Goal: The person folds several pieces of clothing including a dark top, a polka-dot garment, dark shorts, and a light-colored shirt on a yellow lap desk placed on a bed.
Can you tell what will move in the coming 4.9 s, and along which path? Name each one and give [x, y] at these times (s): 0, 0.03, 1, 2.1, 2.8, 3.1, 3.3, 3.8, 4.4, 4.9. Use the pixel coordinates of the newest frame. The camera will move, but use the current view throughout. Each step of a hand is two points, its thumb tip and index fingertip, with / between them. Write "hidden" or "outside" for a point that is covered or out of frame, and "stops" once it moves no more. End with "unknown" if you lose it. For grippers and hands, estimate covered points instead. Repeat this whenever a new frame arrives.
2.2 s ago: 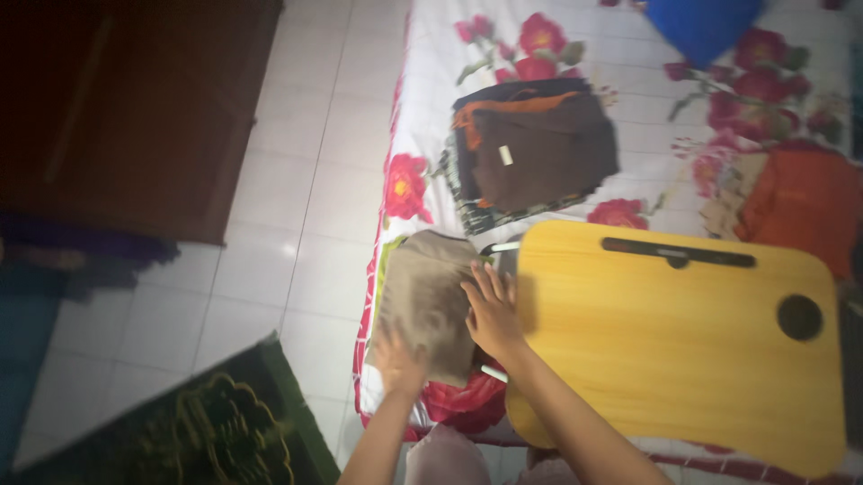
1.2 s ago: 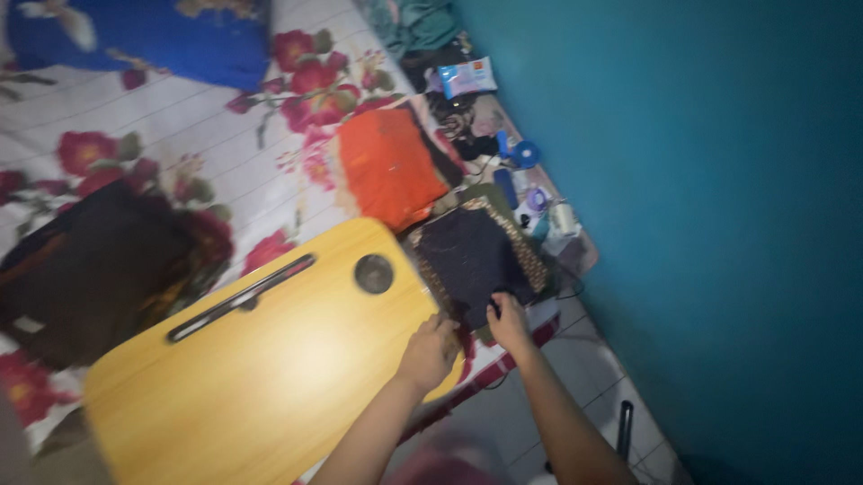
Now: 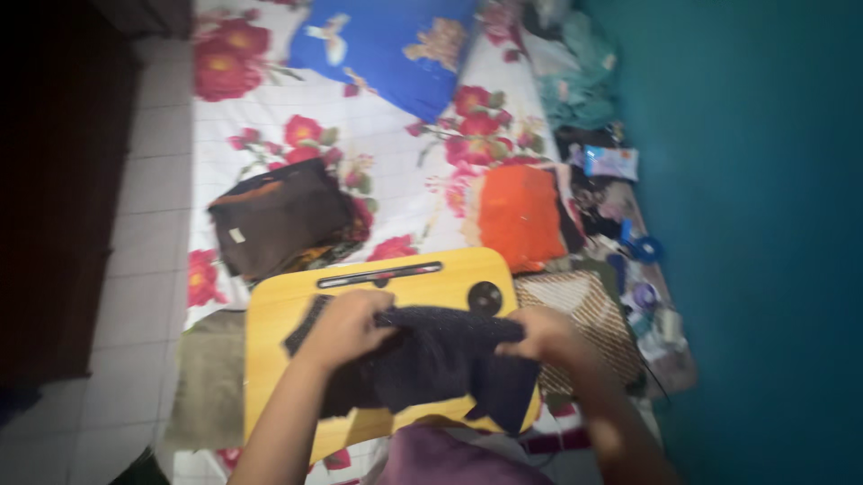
dark navy knit top: [418, 357] [403, 358] [376, 325] [323, 300] [344, 311] [356, 317] [358, 317] [381, 304] [387, 280] [401, 308]
left hand: [392, 333]/[387, 313] [374, 331]/[371, 308] [369, 374]/[379, 337] [261, 438]/[265, 400] [290, 338]/[263, 314] [383, 392]/[375, 354] [353, 398]/[356, 361] [263, 370]/[265, 362] [288, 327]/[274, 328] [297, 401]/[287, 403]
right hand: [502, 353]/[505, 328] [502, 345]/[506, 321] [438, 366]/[441, 342] [507, 334]/[504, 323] [471, 326]/[488, 298] [458, 361]/[450, 332] [491, 343]/[478, 329] [521, 330]/[521, 321] [517, 302]/[519, 302] [543, 336]/[552, 334]

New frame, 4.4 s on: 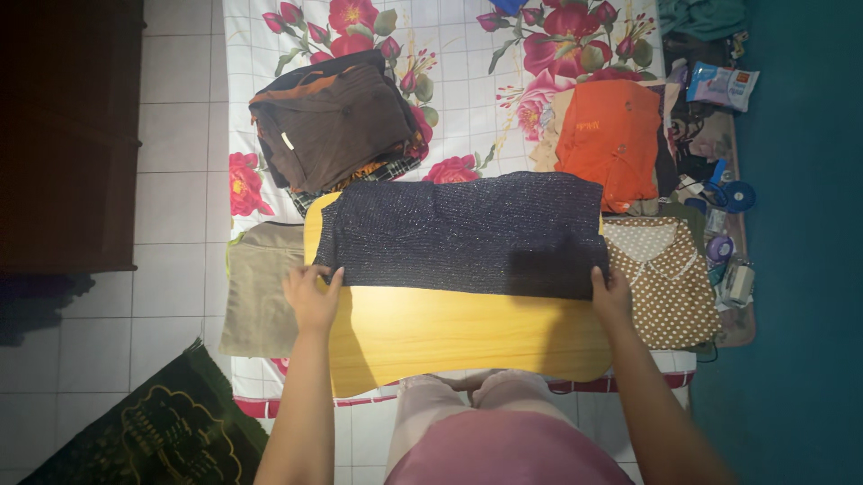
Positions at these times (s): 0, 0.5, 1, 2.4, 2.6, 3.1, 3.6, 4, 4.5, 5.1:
dark navy knit top: [461, 237] [474, 269] [456, 274] [459, 275] [465, 279] [464, 294] [461, 315] [460, 304] [471, 297] [466, 325]
left hand: [342, 273]/[327, 273] [350, 348]/[338, 348] [395, 312]/[377, 280] [381, 312]/[367, 286] [424, 348]/[407, 298] [380, 381]/[406, 336] [467, 280]/[470, 246] [431, 261]/[436, 225] [373, 212]/[369, 205] [410, 322]/[394, 318]
right hand: [595, 268]/[595, 267] [622, 311]/[630, 308] [579, 297]/[603, 276] [501, 317]/[512, 280] [562, 312]/[587, 280] [583, 353]/[562, 316] [493, 289]/[496, 254] [526, 252]/[531, 219] [542, 243]/[541, 230] [554, 303]/[559, 275]

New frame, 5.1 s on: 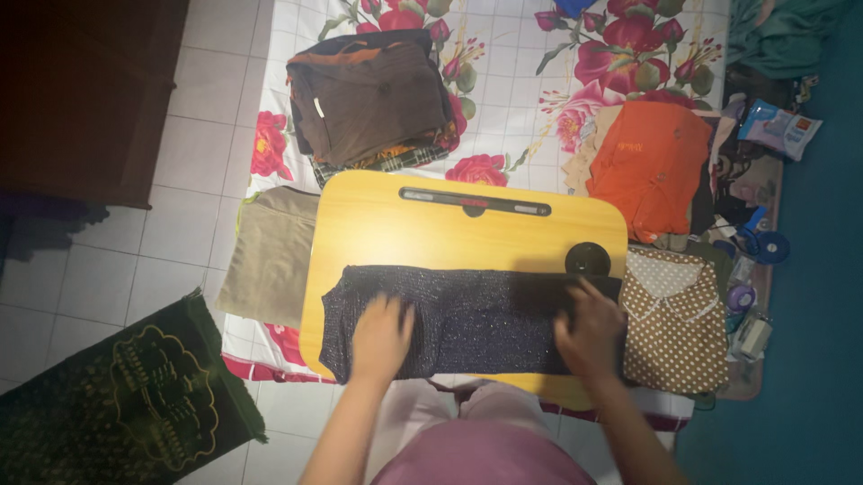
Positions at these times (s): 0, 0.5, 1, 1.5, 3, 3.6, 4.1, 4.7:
dark navy knit top: [468, 321] [460, 323] [465, 282] [459, 286] [449, 279] [419, 281] [426, 280] [419, 255]
left hand: [413, 307]/[398, 300] [352, 270]/[325, 260] [342, 239]/[322, 238] [382, 343]/[372, 356] [393, 255]/[409, 257] [380, 275]/[356, 263] [395, 296]/[387, 258] [387, 285]/[399, 266]
right hand: [561, 317]/[572, 290] [571, 300]/[588, 274] [518, 286]/[522, 255] [435, 344]/[420, 303] [519, 272]/[545, 262] [483, 265]/[509, 252] [496, 278]/[512, 245] [478, 304]/[467, 286]

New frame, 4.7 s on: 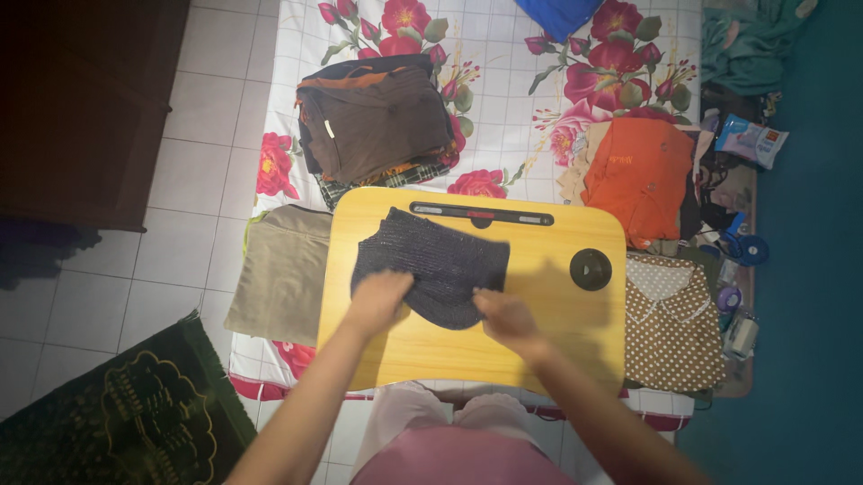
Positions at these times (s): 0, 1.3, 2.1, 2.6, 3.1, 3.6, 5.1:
dark navy knit top: [431, 267] [444, 289] [276, 259] [296, 261] [289, 264] [272, 274] [272, 274]
tan polka-dot garment: [672, 323] [672, 323] [672, 323] [672, 323] [672, 323] [672, 323] [752, 296]
left hand: [400, 298]/[410, 279] [436, 324]/[420, 332] [246, 304]/[235, 263] [260, 296]/[256, 294] [254, 311]/[217, 300] [399, 315]/[408, 291] [647, 270]/[658, 281]
right hand: [488, 312]/[475, 295] [471, 298]/[490, 289] [319, 250]/[322, 243] [328, 289]/[338, 283] [318, 300]/[333, 283] [454, 315]/[465, 282] [655, 330]/[657, 321]

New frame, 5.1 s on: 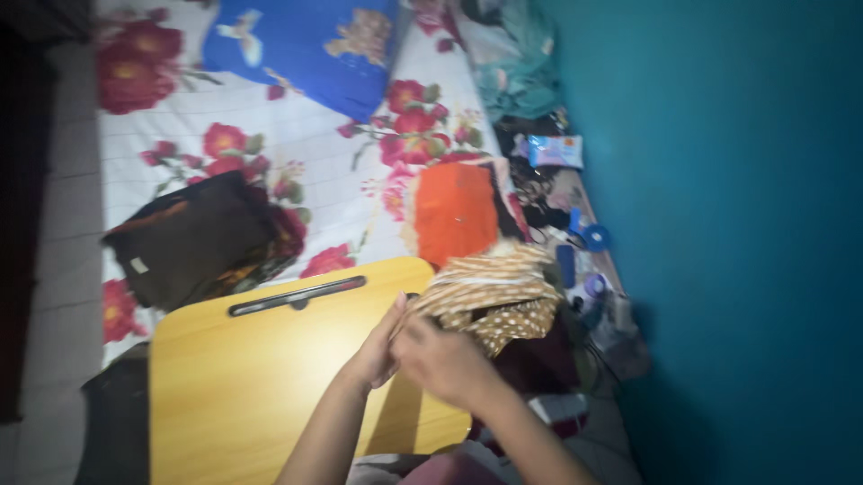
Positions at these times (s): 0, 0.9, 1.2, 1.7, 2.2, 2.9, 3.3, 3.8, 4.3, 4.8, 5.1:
tan polka-dot garment: [485, 296] [322, 348] [319, 333] [353, 352] [334, 362] [290, 314] [292, 316] [291, 350] [303, 355] [265, 355] [234, 351]
left hand: [400, 302]/[434, 304] [277, 386]/[246, 351] [192, 377]/[192, 370] [187, 414]/[158, 394] [188, 368]/[202, 352] [205, 370]/[184, 348] [192, 361]/[188, 351] [144, 272]/[137, 261] [239, 389]/[250, 357] [161, 378]/[164, 368] [7, 327]/[41, 319]
right hand: [406, 360]/[408, 350] [330, 385]/[327, 353] [432, 339]/[429, 334] [418, 362]/[460, 350] [473, 279]/[480, 282] [355, 337]/[363, 304] [373, 332]/[374, 327] [430, 426]/[429, 413] [362, 376]/[374, 340] [346, 392]/[353, 395] [366, 380]/[374, 335]

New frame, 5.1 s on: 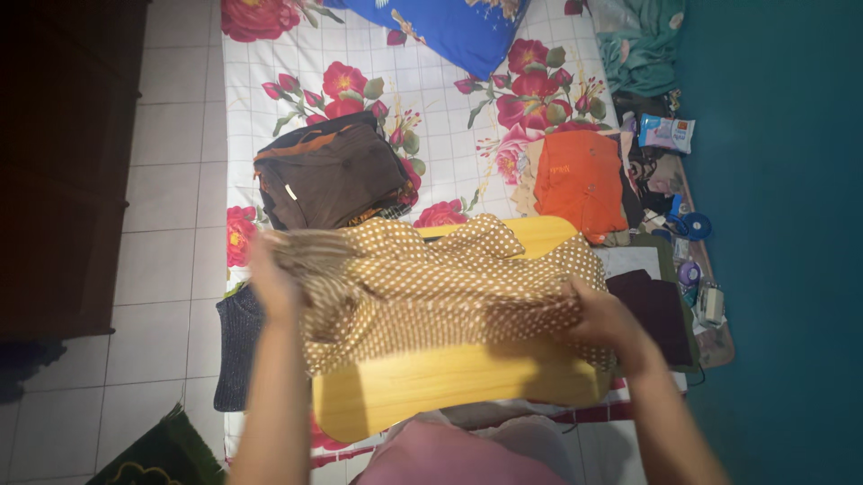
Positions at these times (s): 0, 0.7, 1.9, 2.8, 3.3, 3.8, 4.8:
tan polka-dot garment: [438, 290] [434, 316] [470, 238] [488, 265] [496, 287] [484, 289] [460, 252]
left hand: [260, 240]/[281, 237] [208, 300]/[250, 263] [293, 382]/[271, 369] [400, 369]/[391, 327] [431, 403]/[430, 367] [416, 417]/[400, 382] [352, 318]/[328, 323]
right hand: [555, 332]/[560, 293] [454, 365]/[450, 343] [673, 299]/[676, 296] [739, 264]/[726, 247] [596, 309]/[615, 273] [529, 352]/[507, 333] [584, 238]/[586, 244]

